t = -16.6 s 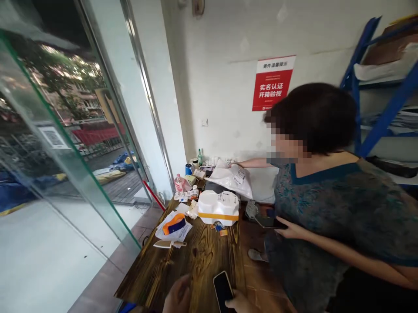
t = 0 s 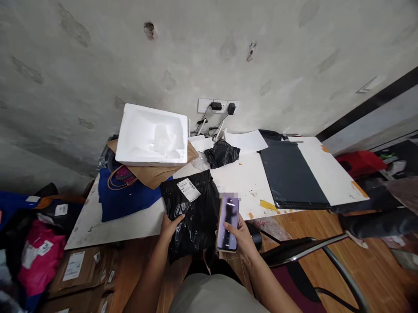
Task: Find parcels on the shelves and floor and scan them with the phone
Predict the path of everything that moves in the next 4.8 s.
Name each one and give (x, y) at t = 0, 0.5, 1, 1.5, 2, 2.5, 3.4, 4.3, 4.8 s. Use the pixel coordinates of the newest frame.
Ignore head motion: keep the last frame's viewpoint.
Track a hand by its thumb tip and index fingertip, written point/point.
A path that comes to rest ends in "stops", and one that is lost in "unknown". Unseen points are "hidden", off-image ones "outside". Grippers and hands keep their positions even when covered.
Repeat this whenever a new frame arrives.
smartphone: (228, 223) (245, 214) (251, 222) (248, 223) (253, 224) (248, 230) (218, 231) (218, 228) (194, 198)
black plastic parcel with white labels: (192, 213) (219, 205) (203, 209) (199, 208) (208, 201) (199, 202) (192, 200) (193, 203) (175, 207)
left hand: (184, 214)/(174, 212) (207, 205)/(197, 199) (185, 206)/(173, 198) (227, 246)/(228, 223) (198, 226)/(197, 221) (177, 221)/(177, 215) (172, 220)/(172, 214) (208, 238)/(209, 229) (205, 242)/(208, 235)
right hand: (224, 222)/(227, 211) (245, 229)/(247, 205) (260, 217)/(252, 208) (258, 218)/(249, 211) (261, 217)/(255, 209) (254, 220)/(248, 219) (224, 218)/(216, 217) (226, 211)/(214, 214) (200, 185)/(189, 190)

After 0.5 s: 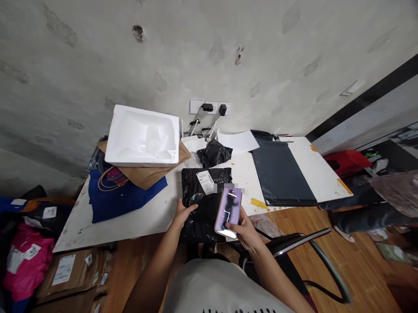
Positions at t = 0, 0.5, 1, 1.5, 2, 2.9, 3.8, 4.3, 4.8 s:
smartphone: (229, 211) (235, 218) (232, 220) (237, 220) (233, 227) (205, 228) (204, 226) (182, 198) (182, 197)
black plastic parcel with white labels: (205, 203) (190, 207) (186, 207) (193, 200) (185, 201) (177, 199) (174, 201) (156, 205) (156, 205)
left hand: (196, 205)/(187, 199) (175, 206)/(164, 199) (215, 244)/(217, 221) (187, 225)/(186, 220) (166, 220)/(166, 214) (162, 219)/(162, 213) (197, 236)/(198, 227) (194, 240)/(197, 233) (181, 236)/(185, 231)
right hand: (227, 225)/(231, 203) (243, 214)/(236, 206) (241, 215)/(234, 208) (245, 214)/(241, 207) (239, 217)/(234, 216) (210, 216)/(203, 215) (212, 209)/(201, 212) (188, 184)/(178, 190) (188, 184)/(178, 190)

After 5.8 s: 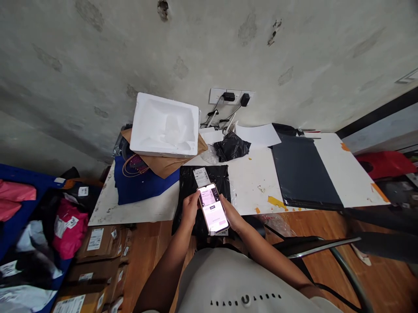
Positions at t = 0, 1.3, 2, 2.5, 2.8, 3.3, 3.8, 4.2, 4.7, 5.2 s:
smartphone: (213, 208) (247, 227) (256, 239) (281, 300) outside hidden hidden hidden hidden hidden
black plastic parcel with white labels: (199, 197) (209, 193) (167, 209) (191, 214) (210, 262) hidden hidden hidden hidden hidden
left hand: (200, 191)/(204, 194) (196, 193)/(185, 190) (146, 218)/(144, 210) (170, 222)/(173, 217) unknown
right hand: (220, 194)/(209, 196) (258, 219)/(242, 216) (258, 234)/(249, 229) (284, 293)/(270, 283) outside unknown

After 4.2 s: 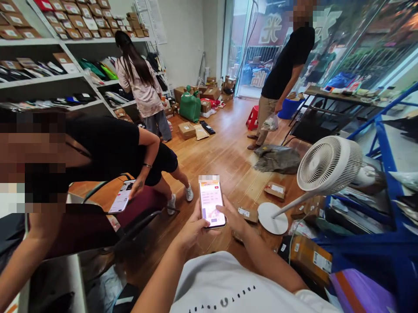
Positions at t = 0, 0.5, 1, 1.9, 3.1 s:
smartphone: (212, 203) (224, 200) (223, 203) (221, 206) (216, 180)
left hand: (210, 226)/(204, 196) (222, 205)/(216, 191) (221, 225)/(214, 194) (217, 223)/(213, 197) (211, 187)/(211, 176)
right hand: (216, 206)/(212, 197) (226, 212)/(224, 195) (225, 213)/(224, 198) (236, 194)/(226, 197) (214, 164)/(219, 162)

